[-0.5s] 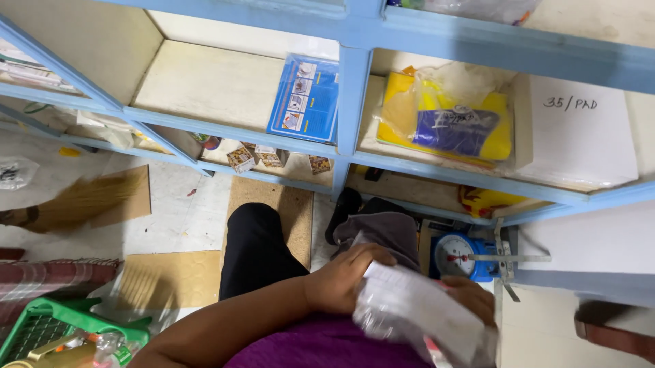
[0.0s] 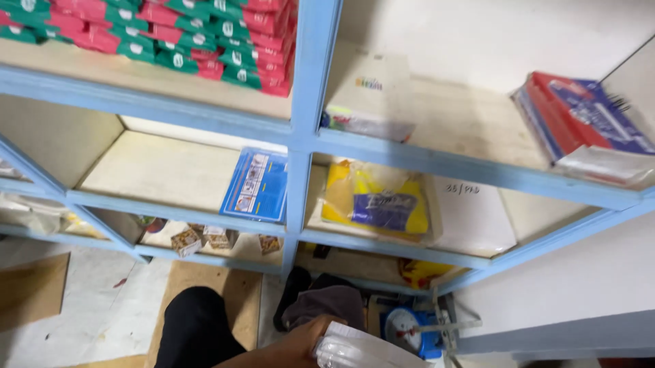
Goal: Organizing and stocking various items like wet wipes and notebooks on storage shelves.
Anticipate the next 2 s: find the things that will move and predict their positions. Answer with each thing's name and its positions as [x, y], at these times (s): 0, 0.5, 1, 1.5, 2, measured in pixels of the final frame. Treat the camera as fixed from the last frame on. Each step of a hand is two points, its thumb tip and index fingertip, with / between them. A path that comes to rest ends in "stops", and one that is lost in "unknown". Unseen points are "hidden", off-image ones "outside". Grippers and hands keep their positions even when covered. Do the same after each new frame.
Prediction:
plastic-wrapped pack of white and blue writing pads: [368, 351] [506, 228] [595, 107] [630, 117] [633, 91]
left hand: [336, 367]/[343, 325] [463, 244]/[471, 188] [583, 91]/[574, 103] [599, 83]/[571, 99] [582, 120]/[591, 83]

